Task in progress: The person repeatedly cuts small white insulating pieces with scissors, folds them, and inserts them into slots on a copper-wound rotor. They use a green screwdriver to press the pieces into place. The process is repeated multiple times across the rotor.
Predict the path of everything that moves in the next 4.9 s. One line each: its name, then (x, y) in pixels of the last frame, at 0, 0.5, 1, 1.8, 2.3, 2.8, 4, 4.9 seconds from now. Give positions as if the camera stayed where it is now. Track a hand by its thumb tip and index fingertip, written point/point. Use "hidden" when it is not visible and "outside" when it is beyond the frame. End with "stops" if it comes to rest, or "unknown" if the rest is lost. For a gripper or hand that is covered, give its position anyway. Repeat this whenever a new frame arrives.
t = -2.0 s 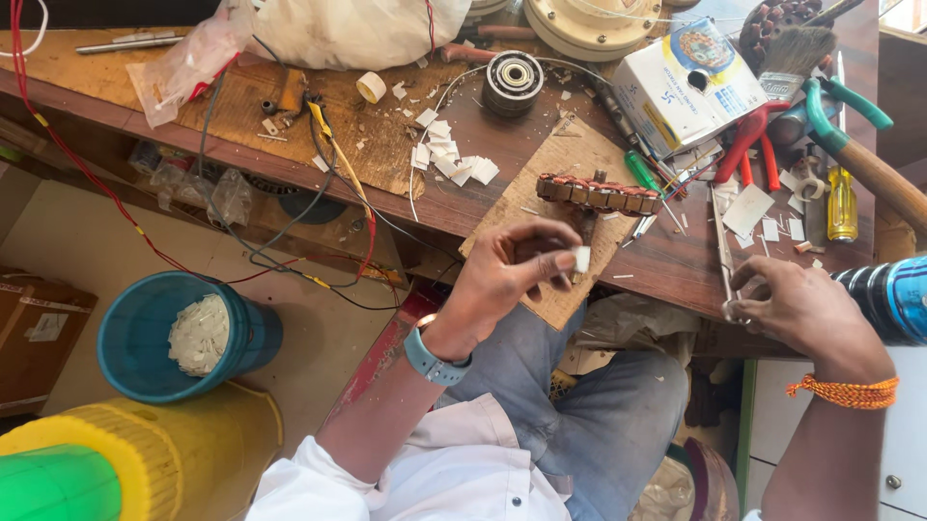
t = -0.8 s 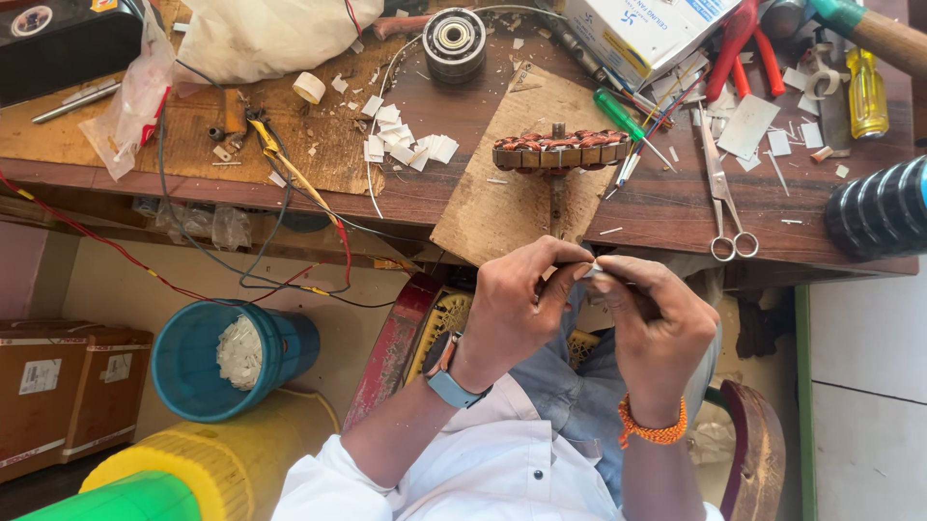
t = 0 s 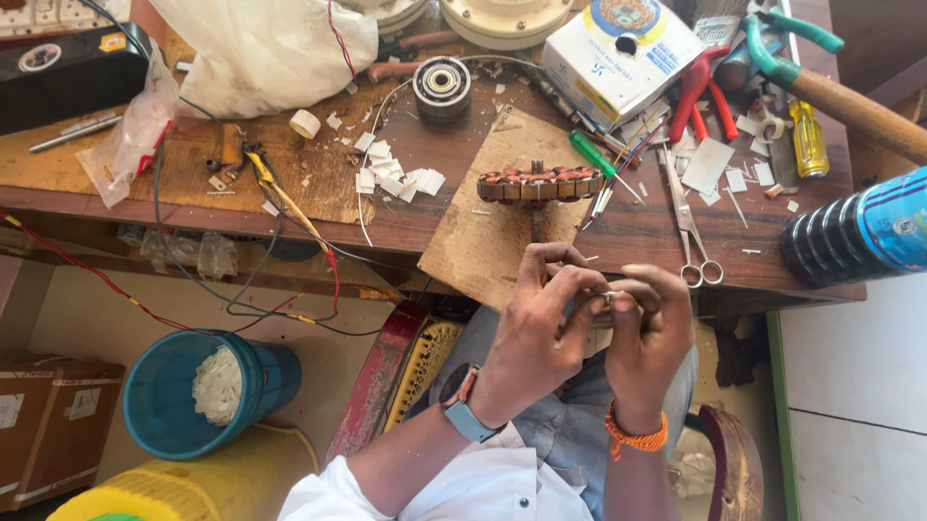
copper-wound rotor: (539, 185) (539, 185) (539, 185) (539, 185) (539, 185) (539, 185) (579, 184) (557, 175)
small white insulating piece: (611, 295) (585, 306) (580, 329) (573, 365) (573, 296) (584, 201) (599, 201) (592, 201)
left hand: (592, 303)/(599, 283) (577, 309)/(577, 299) (564, 306)/(566, 298) (562, 375)/(572, 348) (555, 324)/(561, 273) (561, 213)/(578, 125) (573, 193)/(579, 176) (585, 197)/(589, 181)
right hand: (620, 292)/(633, 277) (582, 310)/(597, 306) (578, 304)/(582, 295) (586, 357)/(590, 352) (579, 300)/(592, 291) (590, 200)/(598, 201) (610, 208)/(610, 198) (620, 205)/(618, 201)

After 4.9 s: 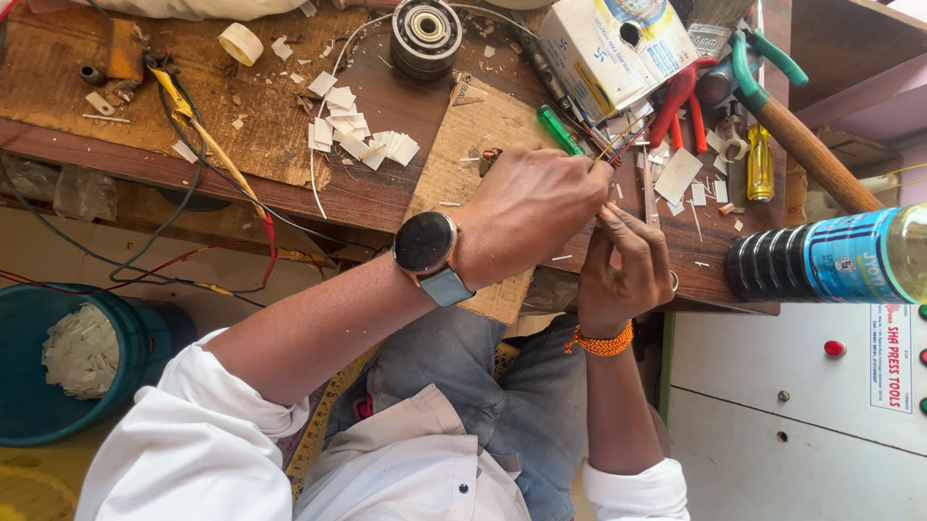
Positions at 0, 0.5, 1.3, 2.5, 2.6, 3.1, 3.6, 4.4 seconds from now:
green screwdriver: (562, 135) (562, 135) (562, 135) (562, 135) (562, 135) (562, 135) (560, 134) (647, 216)
copper-wound rotor: (547, 171) (576, 186) (595, 192) (556, 168) (553, 165) (560, 163) (553, 159) (552, 175)
small white insulating piece: (583, 206) (579, 205) (581, 204) (555, 194) (555, 193) hidden hidden hidden
left hand: (573, 200)/(582, 185) (557, 204)/(583, 165) (575, 208)/(586, 169) (555, 200)/(543, 158) (553, 200)/(541, 159) (547, 207)/(546, 160) (533, 201)/(547, 158) (528, 209)/(550, 147)
right hand: (605, 212)/(608, 210) (584, 208)/(596, 204) (583, 207)/(588, 207) (554, 195)/(569, 150) (556, 190)/(569, 151) (595, 180)/(586, 152) (580, 151)/(584, 110) (643, 215)/(671, 194)

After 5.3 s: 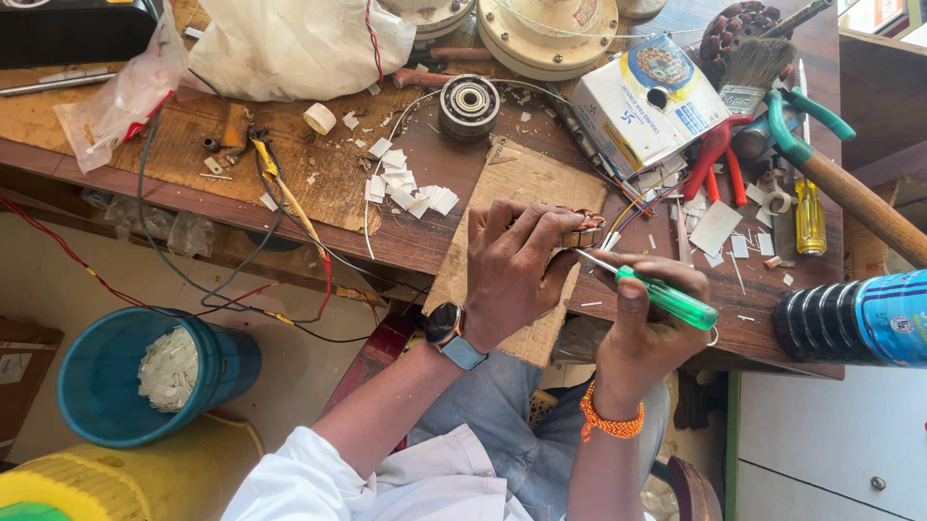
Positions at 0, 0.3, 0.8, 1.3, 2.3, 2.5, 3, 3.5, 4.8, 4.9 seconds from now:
green screwdriver: (649, 288) (630, 312) (689, 254) (685, 242) (669, 222) (665, 246) (692, 228) (669, 261) stops
left hand: (574, 248)/(586, 215) (574, 256)/(587, 214) (586, 255)/(582, 197) (586, 255)/(594, 201) (584, 258)/(597, 214) (589, 257)/(597, 212) (543, 266)/(568, 191) (556, 237)/(606, 181) (581, 246)/(589, 207) (581, 247)/(588, 207)
right hand: (625, 276)/(645, 265) (592, 281)/(609, 268) (655, 240)/(688, 217) (649, 226)/(675, 209) (611, 223)/(628, 206) (609, 230)/(625, 218) (640, 227)/(658, 207) (624, 249)/(643, 236) (618, 246)/(636, 242) (618, 245)/(636, 239)

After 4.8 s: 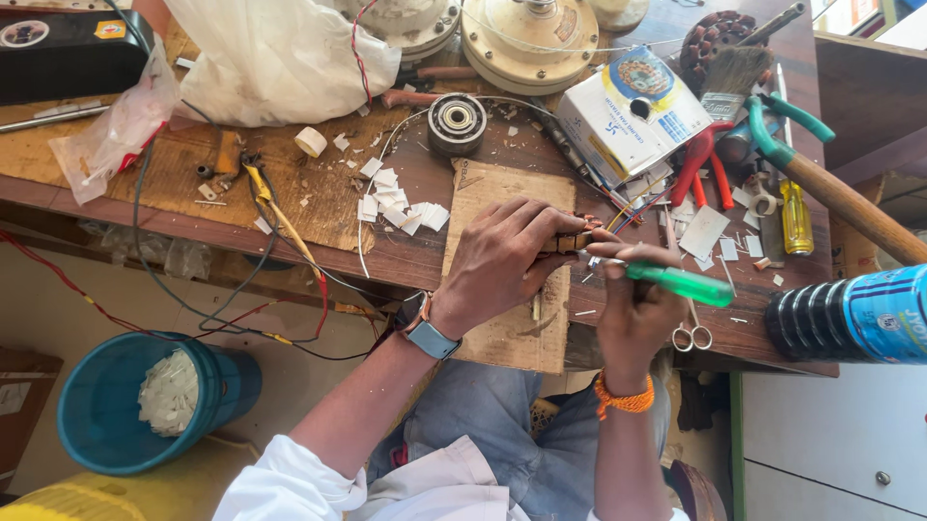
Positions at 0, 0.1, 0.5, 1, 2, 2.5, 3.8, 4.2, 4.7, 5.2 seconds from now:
steel scissors: (688, 311) (688, 311) (688, 311) (688, 311) (688, 311) (724, 307) (658, 444) (652, 435) (661, 432) (649, 424)
green screwdriver: (663, 276) (663, 277) (647, 305) (620, 324) (616, 255) stops
copper-wound rotor: (559, 236) (560, 237) (561, 238) (563, 237) (530, 240) stops
small white insulating piece: hidden hidden hidden hidden hidden (363, 211) (617, 373) (617, 372) (620, 371) (608, 357)
left hand: (573, 260)/(578, 222) (573, 261)/(578, 222) (575, 259)/(584, 221) (579, 263)/(591, 219) (395, 217)/(391, 205) (363, 218)/(365, 202) (619, 363)/(611, 368) (620, 361)/(612, 367) (622, 359)/(615, 368) (609, 343)/(605, 349)
right hand: (609, 258)/(626, 253) (609, 257)/(626, 250) (602, 268)/(618, 267) (588, 278)/(604, 278) (712, 300)/(704, 295) (669, 333)/(691, 321) outside/(553, 450) outside/(559, 445) outside/(566, 446) (583, 500)/(564, 439)

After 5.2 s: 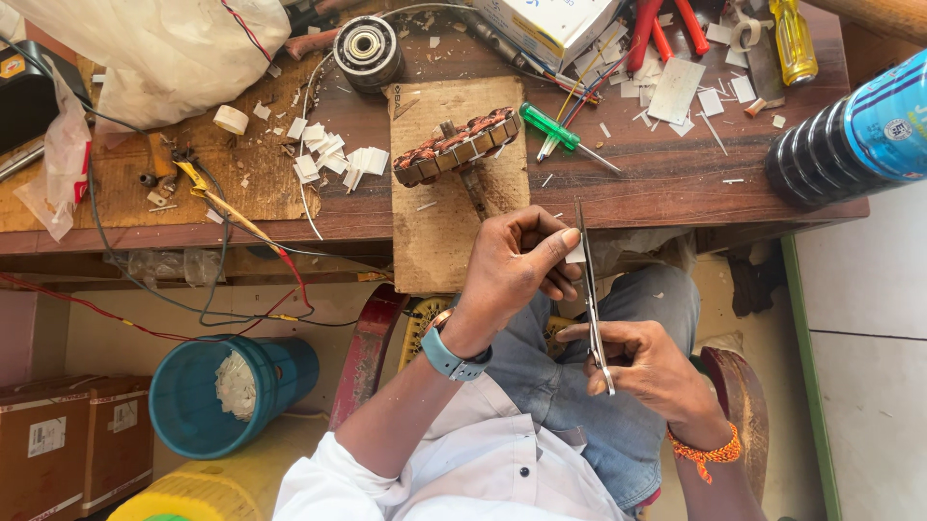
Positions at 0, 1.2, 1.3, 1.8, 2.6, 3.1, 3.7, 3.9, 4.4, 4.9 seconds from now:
steel scissors: (591, 301) (680, 277) (667, 281) (686, 277) (598, 309) (599, 317) (601, 311) (605, 304) (637, 275) (717, 285)
small white insulating piece: (575, 249) (596, 321) (595, 317) (590, 295) (581, 254) (587, 256) (584, 250) (586, 245) (579, 227) (561, 220)
left hand: (572, 233)/(572, 241) (606, 325)/(604, 311) (605, 320)/(602, 312) (594, 316)/(603, 298) (577, 245)/(581, 242) (583, 245)/(584, 246) (583, 237)/(584, 239) (578, 230)/(581, 235) (570, 231)/(572, 196) (562, 232)/(568, 226)
right hand: (585, 396)/(563, 343) (611, 323)/(622, 295) (603, 319)/(615, 292) (605, 300)/(622, 279) (592, 398)/(557, 333) (594, 417)/(562, 348) (598, 388)/(573, 342) (598, 387)/(580, 348) (602, 358)/(592, 308) (639, 343)/(629, 282)

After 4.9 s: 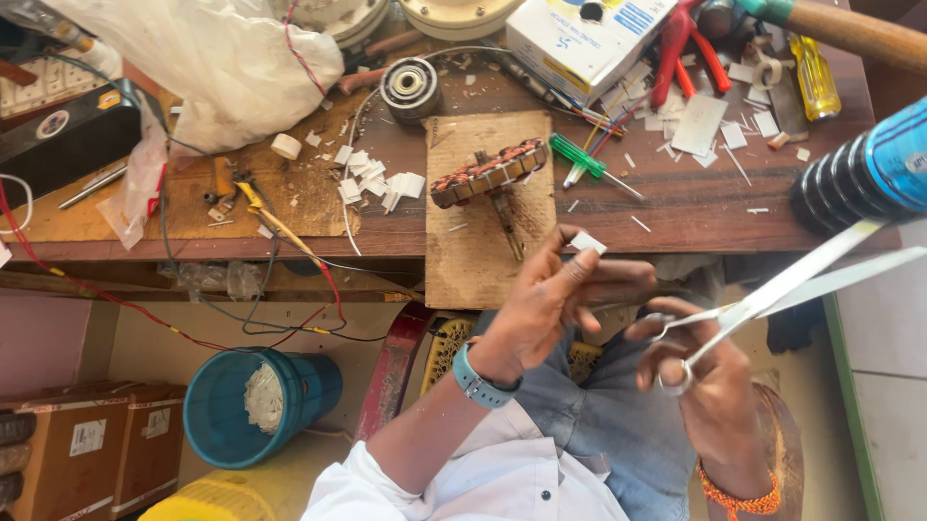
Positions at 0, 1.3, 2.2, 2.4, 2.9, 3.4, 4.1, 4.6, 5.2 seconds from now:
steel scissors: (746, 311) (619, 337) (697, 303) (766, 248) (687, 178) stops
small white insulating piece: (588, 243) (605, 267) (560, 215) (526, 233) (496, 262) (542, 283) (562, 285) (586, 291) hidden
left hand: (589, 254)/(595, 249) (597, 262)/(601, 260) (554, 215)/(566, 205) (515, 233)/(524, 225) (492, 260)/(494, 250) (530, 286)/(530, 275) (547, 291)/(545, 282) (569, 314)/(563, 284) (555, 311)/(568, 292)
right hand: (666, 367)/(655, 308) (610, 429)/(588, 372) (683, 368)/(670, 330) (740, 315)/(732, 276) (618, 248)/(621, 205) (553, 285)/(554, 270) (573, 286)/(580, 267) (597, 292)/(594, 280) (597, 290)/(605, 284)

